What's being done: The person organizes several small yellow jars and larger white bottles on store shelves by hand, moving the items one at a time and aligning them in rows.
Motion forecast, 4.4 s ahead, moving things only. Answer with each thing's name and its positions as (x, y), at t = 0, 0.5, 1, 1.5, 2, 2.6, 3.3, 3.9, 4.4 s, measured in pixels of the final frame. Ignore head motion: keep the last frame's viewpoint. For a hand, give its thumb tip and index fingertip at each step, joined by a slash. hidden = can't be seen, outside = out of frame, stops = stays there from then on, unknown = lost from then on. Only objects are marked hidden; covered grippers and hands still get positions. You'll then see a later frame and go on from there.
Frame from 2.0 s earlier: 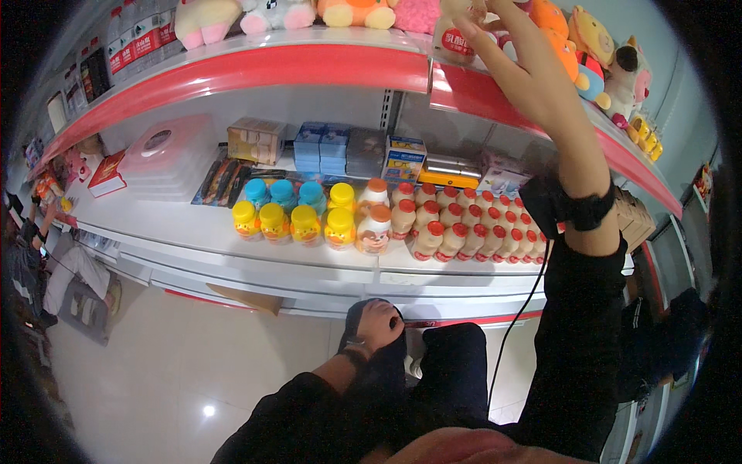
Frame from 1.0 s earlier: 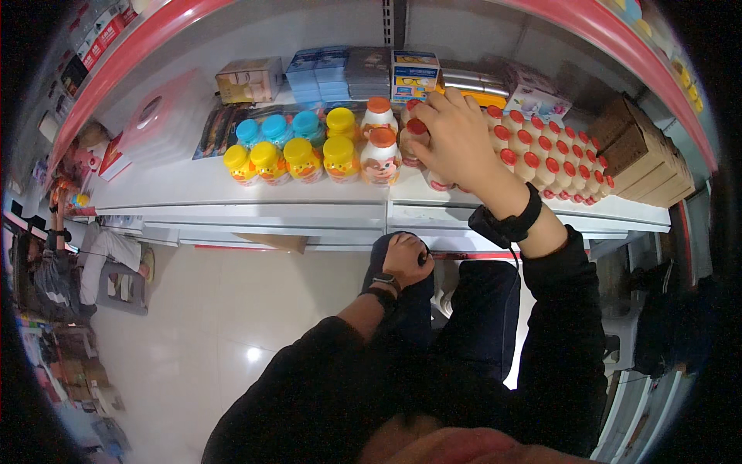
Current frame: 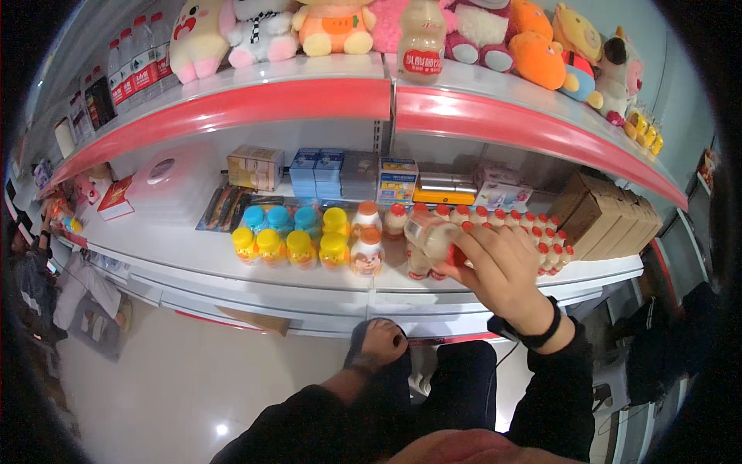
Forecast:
beige yogurt drink bottle with red cap: (422, 42) (422, 42) (422, 42) (422, 42) (422, 42) (422, 42) (398, 42) (405, 40) (416, 41)
beige yogurt drink bottle with red cap: (434, 238) (517, 47) (477, 47) (469, 46) (466, 42) (450, 39) (444, 46) (455, 49) (464, 53)
left hand: (404, 337)/(398, 335) (405, 334)/(399, 333) (402, 332)/(395, 332) (402, 334)/(400, 330) (401, 333)/(399, 330) (411, 349)/(409, 349) (400, 41)/(382, 31) (396, 48)/(377, 55) (388, 36)/(383, 33)
right hand: (448, 263)/(456, 235) (539, 58)/(560, 27) (498, 14)/(486, 3) (472, 4)/(459, 1) (466, 58)/(492, 9) (477, 92)/(511, 7) (447, 54)/(449, 23) (453, 48)/(459, 16) (488, 13)/outside

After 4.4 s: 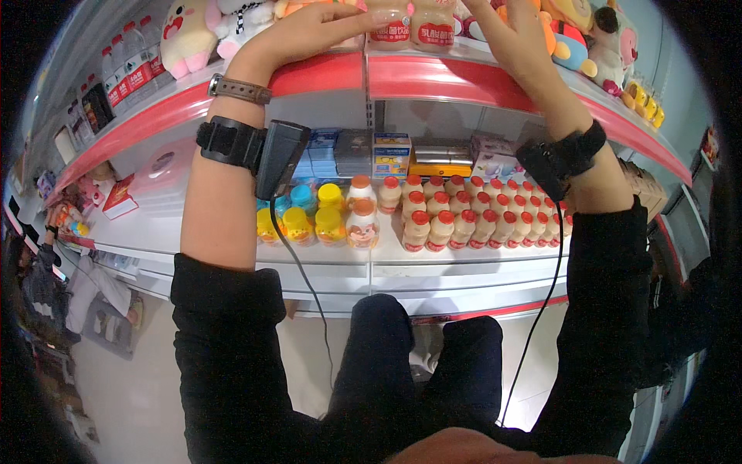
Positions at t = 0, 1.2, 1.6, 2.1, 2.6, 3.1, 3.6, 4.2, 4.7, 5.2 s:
beige yogurt drink bottle with red cap: (390, 20) (384, 23) (384, 23) (384, 23) (384, 23) (384, 23) (384, 23) (385, 34) (374, 28) (371, 23)
beige yogurt drink bottle with red cap: (415, 231) (410, 235) (411, 233) (408, 235) (439, 230) (496, 10) (482, 29) (476, 43) stops
left hand: (361, 17)/(359, 15) (373, 2)/(360, 15) outside/(366, 4) (326, 22)/outside (323, 26)/outside (326, 19)/outside (329, 21)/outside outside/(354, 5) outside/(325, 21) outside/(311, 17)
right hand: outside (416, 242)/(410, 212) (411, 242)/(410, 214) (411, 246)/(405, 220) (456, 244)/(446, 229) outside (484, 9)/outside (483, 5)/outside (486, 19)/outside (493, 21)/outside

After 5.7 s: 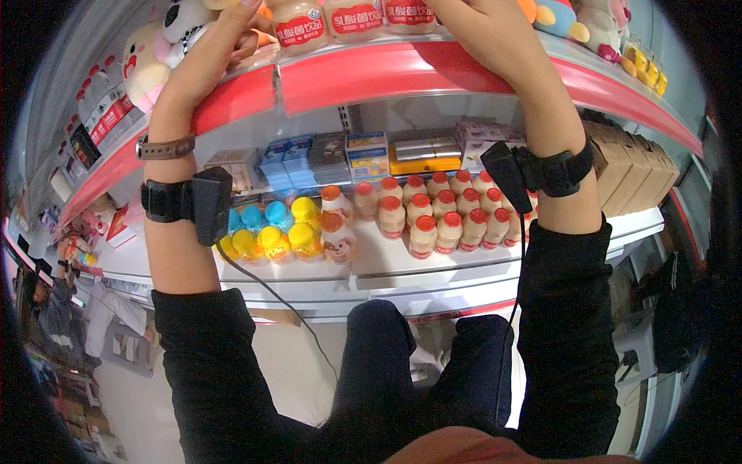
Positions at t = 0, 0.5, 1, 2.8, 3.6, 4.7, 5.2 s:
beige yogurt drink bottle with red cap: (409, 14) (407, 15) (406, 13) hidden hidden outside outside
left hand: (233, 4)/(255, 30) outside/(269, 30) (243, 1)/(269, 31) outside/(267, 28) outside/(289, 10) (258, 9)/outside (264, 33)/outside
right hand: outside outside outside outside (431, 237)/(429, 216) (424, 235)/(424, 227) (428, 237)/(428, 228)

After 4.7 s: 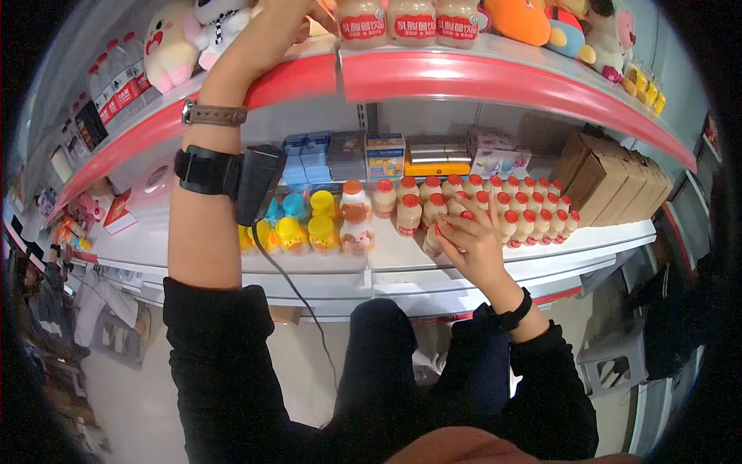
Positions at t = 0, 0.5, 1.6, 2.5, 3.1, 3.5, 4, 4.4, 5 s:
beige yogurt drink bottle with red cap: (435, 240) (438, 239) (606, 91) (506, 21) (502, 31) (502, 31) (502, 31) (502, 31) (495, 19)
left hand: outside (309, 24)/outside (308, 27)/outside (313, 25)/outside (325, 25)/outside outside (340, 20)/(337, 15) (348, 28)/(339, 27) outside/(361, 1)
right hand: (440, 233)/(441, 225) (443, 235)/(444, 226) (617, 118)/(652, 104) outside (499, 246)/(491, 224) (460, 239)/(459, 207) (460, 239)/(461, 211) (507, 68)/(579, 9) (460, 16)/outside

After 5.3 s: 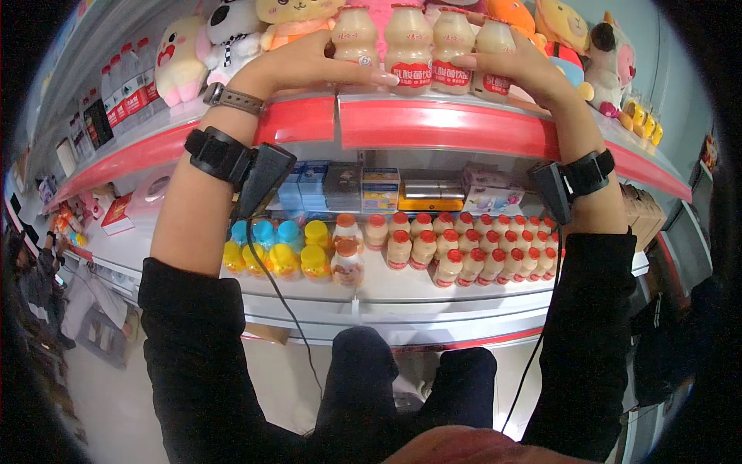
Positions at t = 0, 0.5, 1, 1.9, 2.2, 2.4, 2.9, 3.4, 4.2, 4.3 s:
beige yogurt drink bottle with red cap: (494, 58) (481, 56) stops
left hand: (388, 79)/(379, 58) (379, 79)/(341, 59) (373, 60)/(352, 49) (335, 59)/(342, 33) (333, 49)/(336, 20) (336, 52)/(342, 33) (350, 49)/(353, 35) (364, 54)/(359, 31) (359, 61)/(341, 18) (359, 61)/(344, 16)
right hand: (459, 61)/(449, 14) (454, 59)/(459, 53) (450, 44)/(469, 26) (468, 39)/outside (478, 40)/outside (476, 41)/(492, 1) (474, 40)/(487, 2) (471, 40)/outside (476, 43)/(485, 17) (475, 40)/(483, 14)

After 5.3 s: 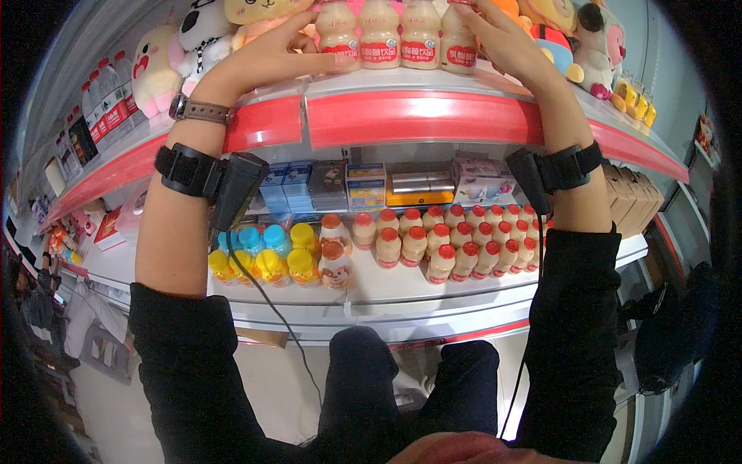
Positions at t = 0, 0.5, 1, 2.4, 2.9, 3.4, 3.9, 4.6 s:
left hand: (329, 61)/(312, 10) (324, 61)/(309, 9) (324, 61)/(306, 9) (332, 6)/outside (319, 39)/(313, 7) (321, 39)/(321, 6) (325, 43)/(321, 4) (321, 13)/(327, 10)
right hand: (464, 9)/(461, 2) (460, 1)/(469, 15) outside/(463, 24) (460, 5)/outside (458, 6)/(452, 3) (459, 4)/outside (459, 6)/(455, 3) (454, 1)/outside

